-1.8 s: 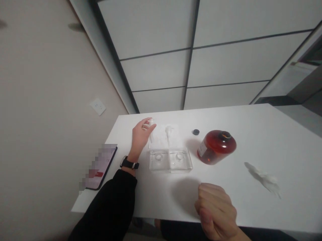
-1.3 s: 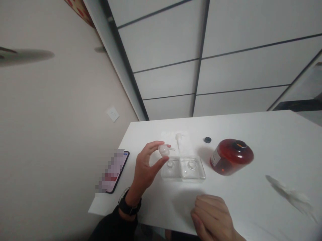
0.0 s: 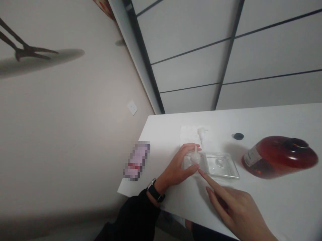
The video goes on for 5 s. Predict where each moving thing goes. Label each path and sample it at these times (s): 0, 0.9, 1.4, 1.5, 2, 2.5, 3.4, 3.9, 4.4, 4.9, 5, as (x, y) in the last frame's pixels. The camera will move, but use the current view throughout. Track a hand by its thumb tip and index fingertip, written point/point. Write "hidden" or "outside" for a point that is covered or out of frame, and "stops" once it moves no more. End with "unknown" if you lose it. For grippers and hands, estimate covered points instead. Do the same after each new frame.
white pump dispenser head: (201, 133) (201, 133) (201, 133) (201, 133) (201, 133) (201, 133) (201, 133) (201, 133) (208, 116) (211, 154) (211, 155)
left hand: (204, 167)/(201, 154) (205, 165)/(202, 155) (202, 163)/(196, 154) (201, 163)/(200, 155) (198, 161)/(202, 154) (203, 163)/(202, 156) (202, 161)/(202, 155) (201, 125)/(197, 124) (219, 118)/(212, 114) (227, 162)/(225, 152) (224, 162)/(225, 156)
right hand: (210, 191)/(200, 169) (213, 186)/(200, 165) (214, 187)/(197, 170) (216, 186)/(198, 170) (217, 184)/(199, 170) (219, 179)/(209, 162) (220, 178)/(208, 164) (221, 179)/(206, 163) (219, 179)/(204, 161) (219, 179)/(204, 165) (218, 179)/(205, 166)

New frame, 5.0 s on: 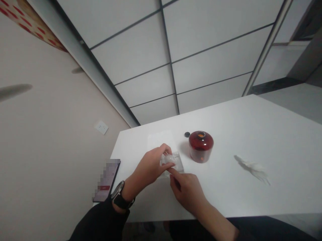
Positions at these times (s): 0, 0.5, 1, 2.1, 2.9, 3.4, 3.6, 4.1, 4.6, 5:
white pump dispenser head: (165, 158) (171, 158) (173, 159) stops
black bottle cap: (187, 135) (187, 135) (187, 135) (187, 135) (187, 135) (187, 135) (187, 135) (187, 135) (198, 123) (211, 120)
left hand: (171, 162)/(171, 156) (168, 163)/(183, 148) (169, 163)/(184, 143) (183, 175)/(186, 141) (172, 162)/(171, 158) (173, 177)/(171, 147) (170, 177)/(167, 149) (165, 175)/(167, 150) (166, 177)/(169, 151) (138, 145)/(150, 143)
right hand: (172, 177)/(163, 169) (173, 177)/(162, 169) (174, 177)/(163, 167) (172, 180)/(163, 169) (173, 177)/(163, 169) (179, 187)/(163, 180) (215, 166)/(210, 164) (196, 136)/(190, 127) (194, 127)/(195, 126) (209, 122)/(211, 117)

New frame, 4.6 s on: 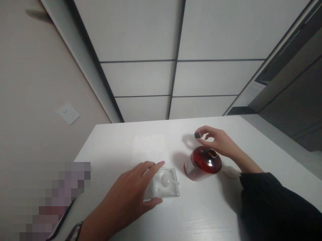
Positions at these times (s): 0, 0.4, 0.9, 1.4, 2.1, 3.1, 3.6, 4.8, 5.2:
black bottle cap: (198, 135) (229, 138) (207, 154) (204, 158) (205, 158) (207, 165) (208, 169) stops
left hand: (154, 200)/(164, 165) (127, 157)/(140, 151) (134, 155)/(147, 155) (134, 155)/(148, 157) (137, 155)/(148, 158) stops
right hand: (195, 139)/(194, 137) (230, 143)/(230, 136) (208, 157)/(205, 149) (201, 161)/(201, 154) (199, 163)/(196, 155) (207, 167)/(196, 163) (213, 173)/(198, 163) (195, 171)/(206, 165) (202, 170)/(194, 167)

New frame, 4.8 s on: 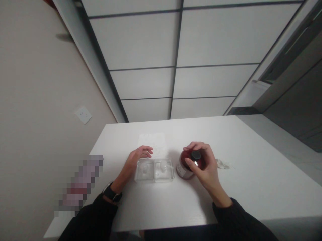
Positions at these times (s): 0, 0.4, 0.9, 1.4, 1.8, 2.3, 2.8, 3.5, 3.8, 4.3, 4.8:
left hand: (143, 146)/(151, 151) (142, 146)/(151, 151) (143, 146)/(151, 151) (143, 147)/(151, 151) (147, 147)/(158, 157) (136, 147)/(155, 154) (149, 190)/(150, 160) (147, 176)/(150, 168) (153, 191)/(150, 165) (151, 183)/(146, 165) (152, 185)/(149, 164)
right hand: (185, 157)/(193, 152) (190, 155)/(184, 154) (185, 159)/(192, 152) (192, 156)/(188, 157) (187, 159)/(182, 158) (188, 161)/(181, 157) (214, 184)/(214, 168) (151, 193)/(144, 174) (152, 192)/(146, 174) (154, 194)/(145, 181) (155, 194)/(146, 182)

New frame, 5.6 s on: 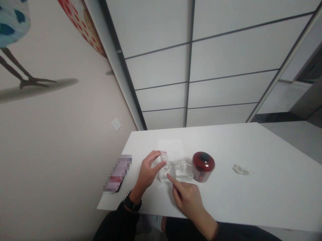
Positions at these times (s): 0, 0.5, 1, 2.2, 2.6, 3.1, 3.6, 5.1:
white pump dispenser head: (164, 156) (163, 156) (160, 137) (163, 142) stops
white pump dispenser head: (183, 165) (183, 165) (183, 165) (183, 164) (184, 163) (184, 161) (183, 163) (171, 140)
left hand: (166, 161)/(163, 157) (165, 161)/(156, 151) (163, 136)/(160, 133) (185, 165)/(192, 161) (188, 173)/(191, 151) (187, 171)/(187, 142) (185, 171)/(190, 146) (175, 141)/(175, 134)
right hand: (177, 186)/(167, 175) (176, 186)/(167, 175) (177, 186)/(167, 175) (190, 179)/(181, 161) (191, 179)/(179, 166) (191, 180)/(180, 169) (191, 178)/(180, 171) (191, 179)/(179, 167)

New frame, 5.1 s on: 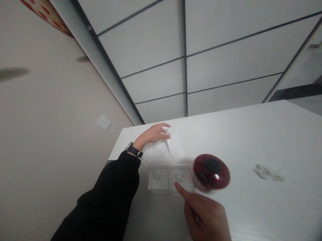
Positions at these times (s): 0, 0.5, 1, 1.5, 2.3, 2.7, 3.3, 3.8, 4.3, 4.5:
black bottle cap: (213, 165) (213, 165) (210, 170) (216, 172) (200, 139) (195, 128) (202, 147) (200, 151) stops
large red bottle: (210, 173) (210, 173) (210, 180) (212, 186) (216, 186) (212, 180) (225, 180) (224, 231) (196, 238) (189, 237)
clear square dispenser bottle: (159, 179) (159, 179) (159, 179) (159, 179) (159, 179) (159, 179) (159, 179) (159, 179) (149, 194) (144, 216)
left hand: (170, 138)/(171, 128) (175, 135)/(178, 128) (210, 177)/(229, 175) (233, 180)/(199, 176) (219, 165)/(213, 168) (200, 137)/(198, 132) (201, 153)/(209, 149) (160, 195)/(152, 156) (146, 209)/(142, 177) (141, 238)/(136, 187)
right hand: (191, 200)/(172, 183) (194, 208)/(176, 192) (203, 179)/(210, 151) (203, 180)/(206, 155) (202, 181)/(207, 158) (202, 179)/(209, 156) (216, 181)/(220, 158) outside/(218, 196) outside/(186, 206) outside/(185, 203)

